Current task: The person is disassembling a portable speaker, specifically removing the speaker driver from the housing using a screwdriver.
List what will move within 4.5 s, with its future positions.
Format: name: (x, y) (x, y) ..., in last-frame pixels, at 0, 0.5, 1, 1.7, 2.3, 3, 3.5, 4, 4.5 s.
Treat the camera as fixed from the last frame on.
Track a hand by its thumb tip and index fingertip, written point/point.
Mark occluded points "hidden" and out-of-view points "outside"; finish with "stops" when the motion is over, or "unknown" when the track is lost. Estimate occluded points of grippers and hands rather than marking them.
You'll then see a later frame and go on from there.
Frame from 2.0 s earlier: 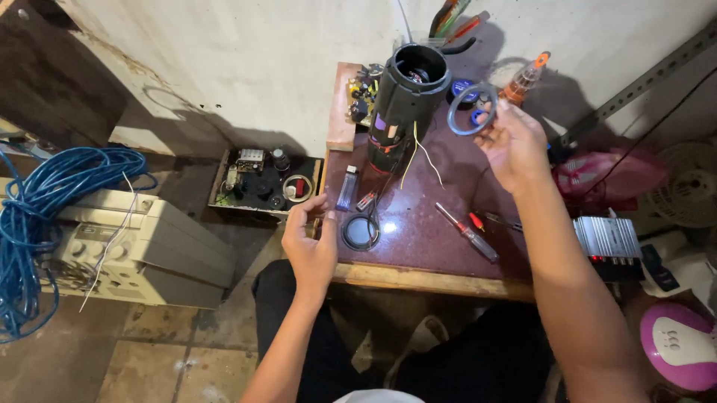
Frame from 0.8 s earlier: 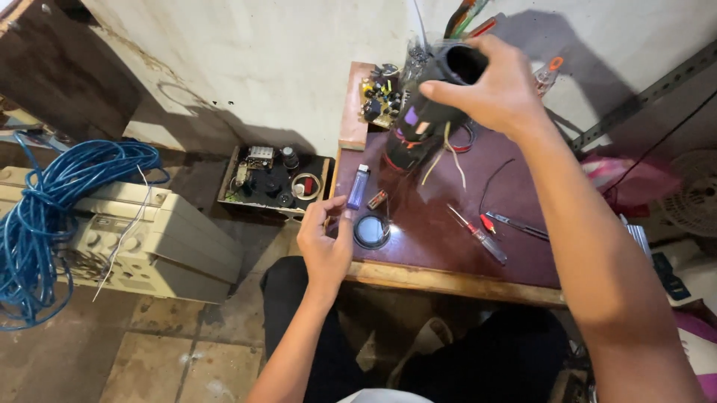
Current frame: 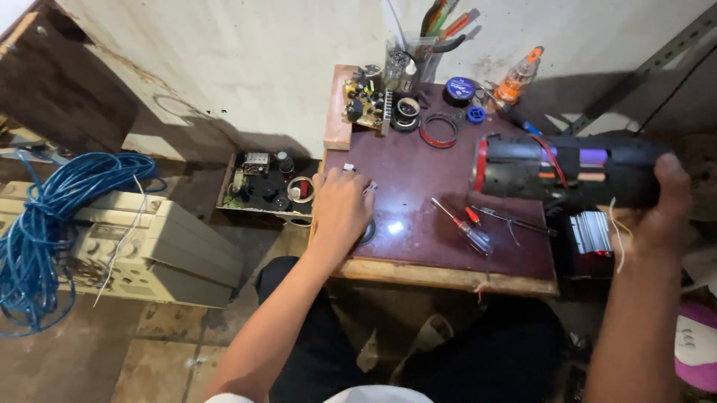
black cylindrical portable speaker: (574, 170) (562, 187) (547, 166) (535, 161) (533, 158) (587, 160) (565, 169) (461, 164) (396, 170)
gray end cap ring with red trim: (479, 166) (474, 180) (473, 147) (465, 141) (465, 135) (537, 119) (505, 135) (402, 151) (391, 156)
small red and white box: (370, 187) (341, 126) stops
black round speaker diaphragm: (366, 232) (366, 232) (366, 232) (366, 232) (359, 225) (403, 161) (457, 124) (442, 126) (442, 126)
left hand: (367, 191)/(364, 194) (347, 125)/(337, 125) (353, 187)/(339, 173) (351, 179)/(342, 167) (370, 231)/(363, 200) (405, 151)/(408, 140) (435, 126)/(447, 114) (448, 197)/(402, 124) (449, 197)/(384, 130)
right hand: (664, 161)/(638, 146) (651, 184)/(620, 167) (630, 167)/(605, 159) (617, 163)/(595, 156) (617, 162)/(597, 158) (675, 182)/(637, 166) (654, 183)/(620, 174) (539, 148)/(512, 160) (461, 164)/(416, 188)

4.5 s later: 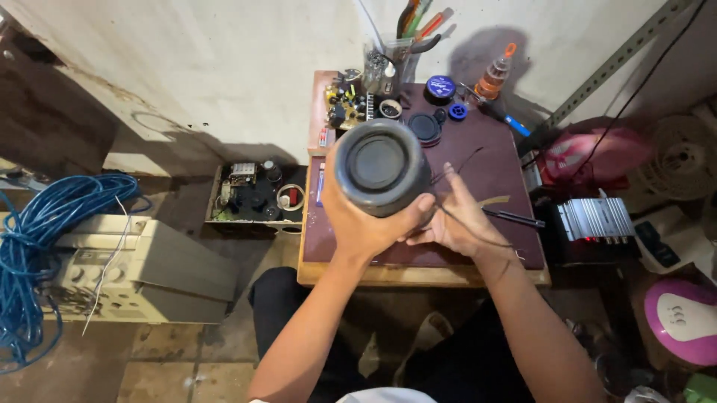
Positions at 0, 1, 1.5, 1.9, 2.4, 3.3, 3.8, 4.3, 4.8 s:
black cylindrical portable speaker: (383, 174) (354, 186) (362, 202) (369, 199) (373, 188) (400, 184) (423, 180) stops
gray end cap ring with red trim: (378, 160) (314, 154) (298, 162) (310, 154) (317, 148) (399, 167) (426, 164) (443, 158) (438, 162)
screwdriver with clear and red handle: (461, 223) (474, 220) (467, 172) (460, 172) (461, 173) (461, 173) hidden hidden hidden
left hand: (436, 199)/(367, 136) (369, 181)/(301, 143) (316, 188)/(329, 147) (331, 180)/(327, 163) (363, 155)/(337, 146) (444, 191)/(374, 147) (457, 194)/(383, 149) (449, 209)/(394, 162) (458, 228)/(407, 130)
right hand: (447, 162)/(405, 189) (476, 234)/(484, 225) (472, 184)/(478, 175) (465, 179)/(473, 167) (502, 194)/(496, 181) (461, 220)/(479, 188) (421, 197)/(452, 137) (464, 188)/(454, 122) (432, 200)/(430, 120)

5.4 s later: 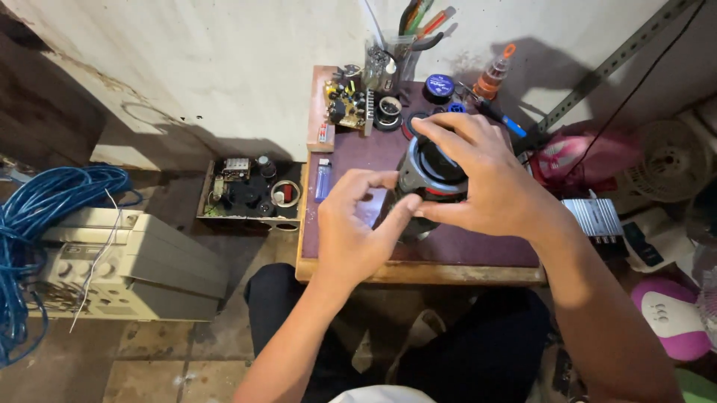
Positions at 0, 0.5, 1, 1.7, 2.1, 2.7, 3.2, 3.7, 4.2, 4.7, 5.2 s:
black cylindrical portable speaker: (423, 185) (426, 184) (417, 194) (425, 189) (440, 181) (440, 215) (435, 208) (431, 208) (435, 195) stops
gray end cap ring with red trim: (438, 163) (437, 159) (432, 176) (442, 159) (447, 149) (450, 149) (445, 148) (443, 158) (442, 168) (436, 159) (436, 161)
left hand: (413, 198)/(398, 182) (448, 199)/(393, 195) (435, 232)/(392, 135) (457, 191)/(425, 141) (451, 182)/(417, 142) (461, 187)/(425, 147) (450, 186)/(421, 151) (464, 193)/(423, 154) (458, 207)/(421, 161) (470, 205)/(433, 152) (460, 197)/(425, 159)
right hand: (415, 206)/(415, 123) (427, 199)/(415, 125) (413, 199)/(406, 130) (400, 195)/(398, 145) (404, 190)/(395, 155) (397, 185)/(399, 170) (402, 198)/(399, 181) (392, 194)/(403, 177) (387, 177)/(397, 172) (389, 178)/(412, 145) (410, 198)/(408, 150)

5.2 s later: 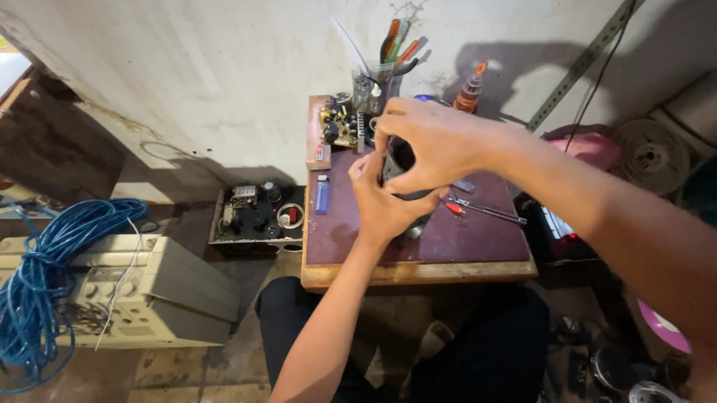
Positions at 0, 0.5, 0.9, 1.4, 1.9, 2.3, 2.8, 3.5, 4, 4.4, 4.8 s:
black cylindrical portable speaker: (410, 185) (412, 178) (416, 176) (418, 177) (416, 177) (414, 177) (417, 175) (420, 175) (421, 173) (418, 174) (416, 180)
gray end cap ring with red trim: (411, 159) (438, 149) (487, 147) (493, 143) (474, 148) (471, 147) (461, 144) (452, 151) (442, 143) (423, 148) (414, 158)
screwdriver with clear and red handle: (459, 184) (459, 184) (447, 177) (480, 138) (479, 183) (473, 185) (455, 190) (449, 198) (440, 205) (466, 211) (448, 139)
left hand: (435, 188)/(403, 158) (442, 190)/(399, 144) (446, 194)/(399, 139) (449, 193)/(402, 130) (445, 194)/(402, 135) (446, 193)/(404, 135) (449, 191)/(406, 135) (453, 183)/(404, 137) (454, 183)/(403, 140) (453, 184)/(399, 139) (440, 189)/(398, 141)
right hand: (392, 192)/(387, 151) (413, 160)/(395, 121) (455, 179)/(456, 170) (476, 154)/(477, 135) (489, 191)/(473, 179) (479, 192)/(463, 180) (461, 196)/(453, 179) (456, 216)/(442, 197) (434, 218)/(437, 198) (471, 221)/(464, 200) (425, 191)/(399, 121)

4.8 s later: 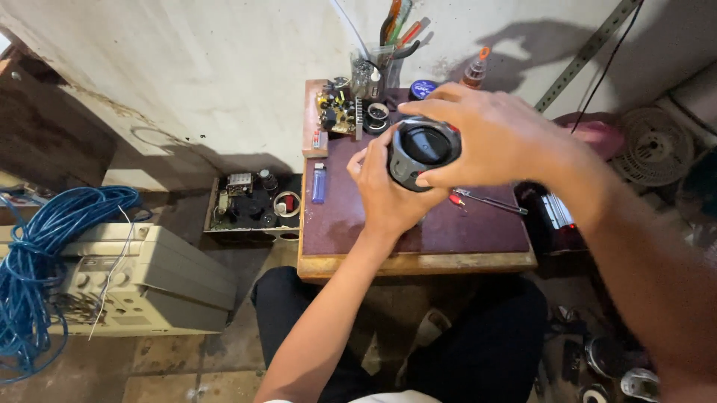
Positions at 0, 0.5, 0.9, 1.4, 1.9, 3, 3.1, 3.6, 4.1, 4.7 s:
gray end cap ring with red trim: (426, 149) (423, 128) (484, 65) (423, 111) (420, 121) stops
screwdriver with clear and red handle: (454, 128) (460, 95) (475, 92) (441, 107) (444, 110) (455, 134) (454, 132) (446, 132) stops
left hand: (443, 180)/(400, 129) (453, 177)/(404, 126) (449, 180)/(402, 126) (454, 180)/(408, 121) (453, 177)/(406, 119) (451, 181)/(404, 120) (450, 181)/(403, 120) (451, 180)/(404, 121) (448, 182)/(406, 119) (433, 191)/(414, 117)
right hand: (428, 182)/(402, 107) (435, 148)/(410, 105) (463, 91)/(469, 72) (404, 127)/(429, 96) (415, 130)/(428, 102) (452, 133)/(449, 128) (448, 131)/(447, 126) (448, 124)/(452, 119) (468, 128)/(464, 119) (443, 140)/(444, 133)

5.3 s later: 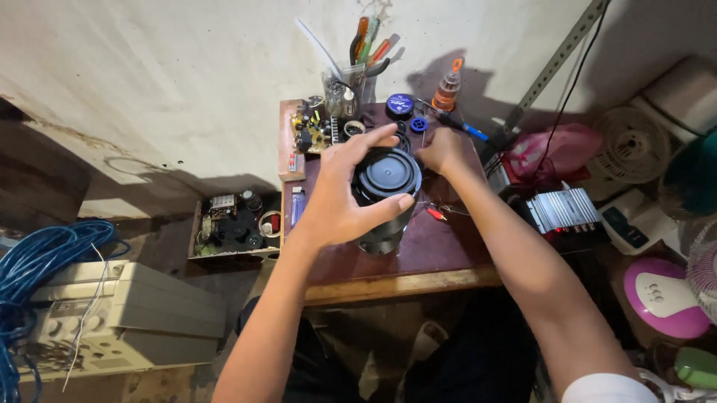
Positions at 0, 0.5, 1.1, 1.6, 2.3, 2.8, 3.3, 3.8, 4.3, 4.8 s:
screwdriver with clear and red handle: (423, 149) (438, 125) (451, 169) (450, 170) (444, 166) (442, 165) (440, 162) (440, 159) (424, 158) (423, 158)
left hand: (410, 207)/(394, 127) (410, 198)/(405, 131) (419, 193)/(404, 150) (418, 194)/(402, 152) (418, 196)/(402, 152) (417, 195)/(403, 152) (418, 196)/(402, 152) (420, 194)/(404, 152) (417, 195)/(410, 148) (420, 194)/(413, 147)
right hand: (417, 151)/(421, 145) (435, 128)/(436, 124) (464, 174)/(438, 168) (463, 172)/(439, 167) (461, 171)/(435, 162) (465, 172)/(443, 169) (463, 165)/(461, 188) (459, 160)/(426, 162) (443, 157)/(455, 174) (437, 160)/(434, 176)

